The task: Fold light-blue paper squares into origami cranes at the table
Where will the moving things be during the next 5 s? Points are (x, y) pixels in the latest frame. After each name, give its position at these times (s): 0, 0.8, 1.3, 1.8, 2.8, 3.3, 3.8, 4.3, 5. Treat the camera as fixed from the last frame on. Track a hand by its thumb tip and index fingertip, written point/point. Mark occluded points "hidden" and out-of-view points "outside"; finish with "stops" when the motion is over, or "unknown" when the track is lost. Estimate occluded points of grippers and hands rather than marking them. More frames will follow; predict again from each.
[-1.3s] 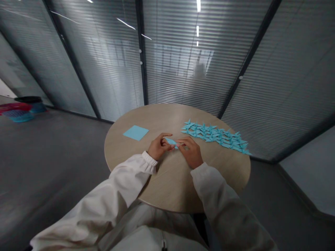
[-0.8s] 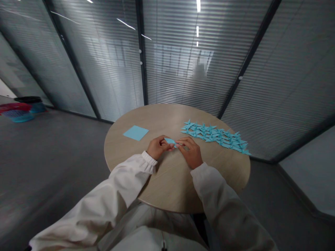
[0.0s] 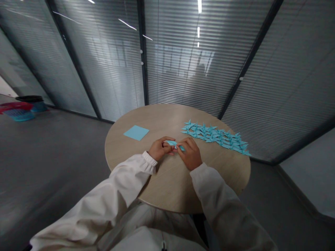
left hand: (176, 148)/(175, 141) (175, 147)/(174, 141) (175, 151)/(176, 141) (175, 148)/(174, 142) (173, 145)/(174, 144) (172, 143)/(171, 144) (171, 142)/(169, 142) (172, 145)/(173, 140) (170, 140)/(170, 141)
right hand: (178, 147)/(177, 147) (178, 147)/(175, 146) (179, 148)/(177, 148) (178, 147)/(175, 147) (179, 145)/(178, 147) (177, 146)/(176, 146) (180, 144)/(179, 145) (179, 145)/(178, 146) (177, 144)/(184, 138)

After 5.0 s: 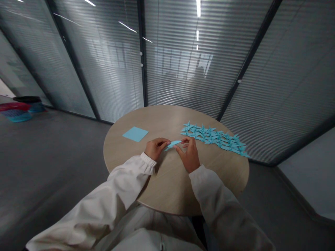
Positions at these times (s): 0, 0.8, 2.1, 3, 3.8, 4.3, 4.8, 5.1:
partly folded light-blue paper crane: (174, 144) (174, 145) (175, 146) (175, 144) (175, 146) (176, 148) stops
left hand: (169, 142)/(170, 143) (173, 147)/(172, 144) (173, 147)/(172, 147) (175, 149)/(174, 150) (176, 153)/(173, 149) (175, 154)/(173, 150) (177, 155)/(174, 150) (178, 156)/(175, 150)
right hand: (176, 146)/(183, 140) (174, 148)/(175, 150) (177, 148)/(178, 149) (175, 149)/(176, 150) (175, 148)/(178, 148) (174, 150)/(176, 150) (176, 147)/(180, 151) (177, 147)/(181, 151)

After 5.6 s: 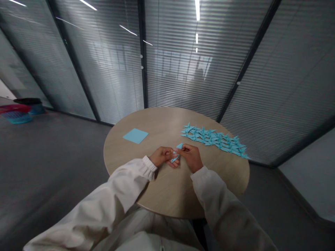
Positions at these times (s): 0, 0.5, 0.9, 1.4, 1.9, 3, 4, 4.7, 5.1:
left hand: (179, 157)/(177, 159) (180, 157)/(178, 161) (180, 158)/(178, 160) (178, 152)/(176, 153) (178, 151)/(178, 152) (176, 150)/(178, 152) (178, 154)/(176, 154) stops
right hand: (176, 150)/(179, 153) (177, 148)/(181, 153) (178, 148)/(179, 151) (177, 148)/(180, 147) (178, 148)/(179, 144) (180, 150)/(175, 147) (178, 150)/(177, 148) (178, 149)/(179, 145) (181, 147)/(180, 149)

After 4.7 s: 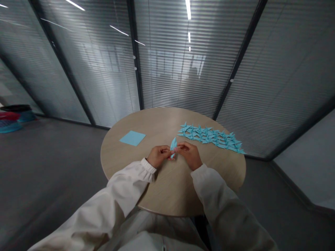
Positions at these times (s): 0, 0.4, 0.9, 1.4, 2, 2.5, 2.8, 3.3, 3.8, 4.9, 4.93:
left hand: (176, 153)/(175, 154) (176, 153)/(175, 154) (176, 156)/(175, 158) (177, 155)/(174, 156) (175, 154)/(174, 156) (175, 154)/(175, 155) (174, 153)/(173, 154) (171, 148)/(170, 142) (173, 151)/(172, 149) (173, 150)/(173, 146) (173, 150)/(173, 146)
right hand: (175, 149)/(176, 145) (178, 147)/(177, 149) (178, 149)/(177, 152) (177, 148)/(179, 151) (177, 149)/(179, 144) (177, 149)/(177, 146) (174, 150)/(174, 150) (173, 154)/(171, 155) (172, 154)/(176, 154) (171, 156)/(175, 150) (172, 155)/(175, 151)

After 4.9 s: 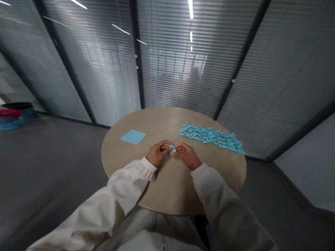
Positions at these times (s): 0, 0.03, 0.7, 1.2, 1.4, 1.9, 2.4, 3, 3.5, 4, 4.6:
right hand: (172, 155)/(176, 150) (172, 155)/(175, 150) (172, 155)/(175, 151) (173, 153)/(174, 152) (173, 153)/(175, 153) (173, 152)/(174, 154) (173, 152)/(173, 157) (174, 149)/(174, 156) (172, 152)/(175, 144) (176, 149)/(174, 144) (178, 146)/(177, 146)

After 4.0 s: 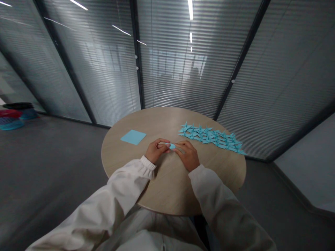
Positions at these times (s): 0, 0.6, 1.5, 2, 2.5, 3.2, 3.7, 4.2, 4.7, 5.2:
left hand: (171, 146)/(169, 143) (175, 153)/(171, 147) (174, 152)/(171, 149) (172, 150)/(171, 149) (173, 149)/(172, 147) (172, 150)/(172, 150) (171, 146)/(172, 150) (171, 145)/(171, 152) (170, 144)/(172, 148) (168, 143)/(171, 146)
right hand: (175, 149)/(173, 144) (177, 146)/(176, 147) (174, 150)/(175, 150) (173, 152)/(173, 154) (172, 154)/(171, 155) (171, 156)/(172, 160) (172, 153)/(175, 156) (173, 151)/(175, 151) (171, 153)/(172, 148) (173, 151)/(170, 147)

